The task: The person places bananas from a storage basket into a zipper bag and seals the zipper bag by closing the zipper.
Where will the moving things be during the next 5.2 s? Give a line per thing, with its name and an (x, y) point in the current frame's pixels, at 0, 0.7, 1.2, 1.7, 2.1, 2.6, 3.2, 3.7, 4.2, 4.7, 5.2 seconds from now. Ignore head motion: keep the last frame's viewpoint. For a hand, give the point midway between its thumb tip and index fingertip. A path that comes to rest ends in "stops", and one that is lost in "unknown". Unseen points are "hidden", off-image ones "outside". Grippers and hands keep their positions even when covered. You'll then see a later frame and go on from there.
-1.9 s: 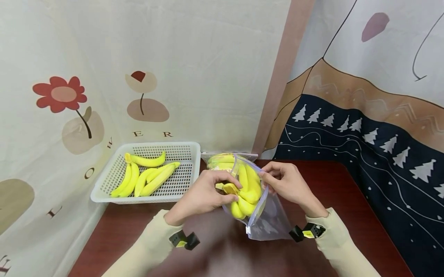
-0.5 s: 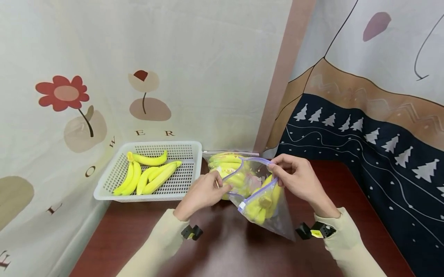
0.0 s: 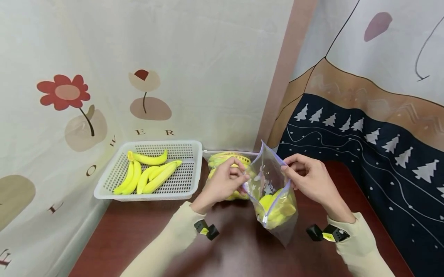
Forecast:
clear zipper bag with purple seal: (273, 195) (280, 190) (280, 193) (281, 188) (280, 193) (278, 191) stops
bunch of yellow bananas: (277, 209) (278, 204) (281, 207) (279, 193) (280, 200) stops
left hand: (241, 176) (269, 172) (259, 172) (259, 170) (255, 173) (251, 177) (214, 162) (188, 156) (175, 160) (161, 173) (156, 178)
right hand: (276, 169) (296, 169) (291, 172) (296, 166) (292, 170) (290, 171) (287, 169) stops

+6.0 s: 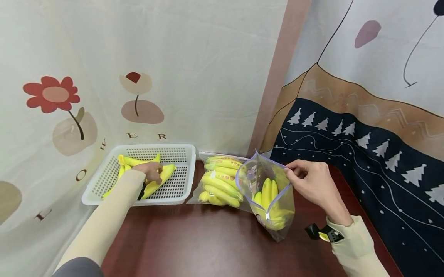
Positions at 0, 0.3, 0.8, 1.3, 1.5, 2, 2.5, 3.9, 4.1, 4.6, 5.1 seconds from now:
clear zipper bag with purple seal: (268, 196) (269, 196) (272, 195) (273, 196) (273, 195) (274, 196) (275, 196) stops
large yellow banana: (160, 178) (161, 178) (166, 172) (175, 167) (182, 165) (202, 163) (227, 162) (270, 174) (271, 178) (271, 190) (270, 191)
left hand: (154, 179) (157, 174) (160, 165) (169, 162) (176, 160) (195, 156) (221, 153) (262, 168) (264, 173) (263, 176) (255, 167)
right hand: (281, 171) (282, 170) (285, 168) stops

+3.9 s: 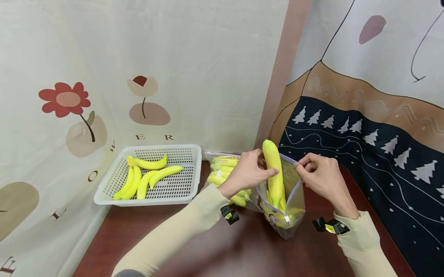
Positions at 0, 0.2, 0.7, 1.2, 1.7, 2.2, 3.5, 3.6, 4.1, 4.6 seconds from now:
large yellow banana: (275, 172) (276, 176) (276, 189) stops
left hand: (267, 167) (269, 171) (267, 174) (260, 166) (235, 160) (212, 159) (162, 169) (160, 171) (158, 172) (163, 173)

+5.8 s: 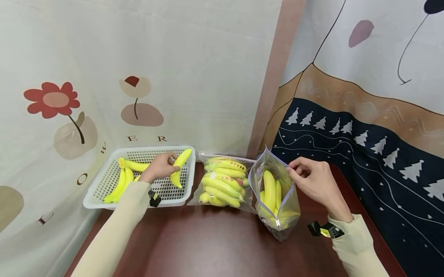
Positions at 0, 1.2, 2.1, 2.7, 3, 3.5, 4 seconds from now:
curved yellow banana: (178, 166) (215, 159) (252, 165) (262, 184) (268, 190) (279, 187) (279, 187)
left hand: (172, 165) (209, 158) (246, 163) (258, 177) (262, 178) (248, 167) (225, 161)

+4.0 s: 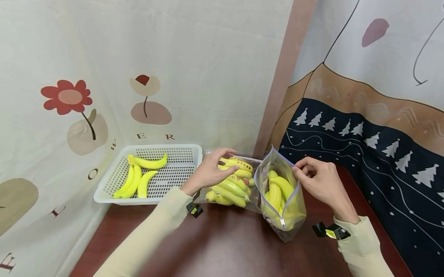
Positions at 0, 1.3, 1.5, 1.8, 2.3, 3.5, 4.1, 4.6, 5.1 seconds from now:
curved yellow banana: (143, 182) hidden hidden hidden (151, 177) (168, 179) (167, 179) (167, 177) (176, 172)
left hand: (232, 161) (173, 155) (165, 157) (153, 164) (144, 176) (159, 178) (160, 176) (162, 177) (170, 172)

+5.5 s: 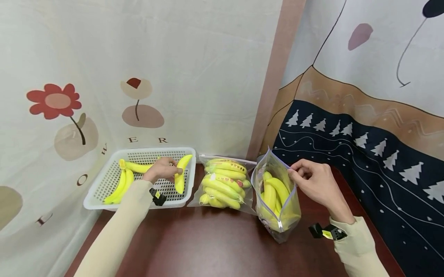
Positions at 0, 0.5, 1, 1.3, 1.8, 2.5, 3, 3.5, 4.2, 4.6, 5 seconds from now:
curved yellow banana: (180, 172) (204, 168) (230, 165) (246, 165) (264, 177) (268, 191) stops
left hand: (173, 170) (197, 165) (223, 162) (239, 161) (253, 170) (242, 168) (219, 164) (190, 162) (151, 163) (132, 168) (126, 179)

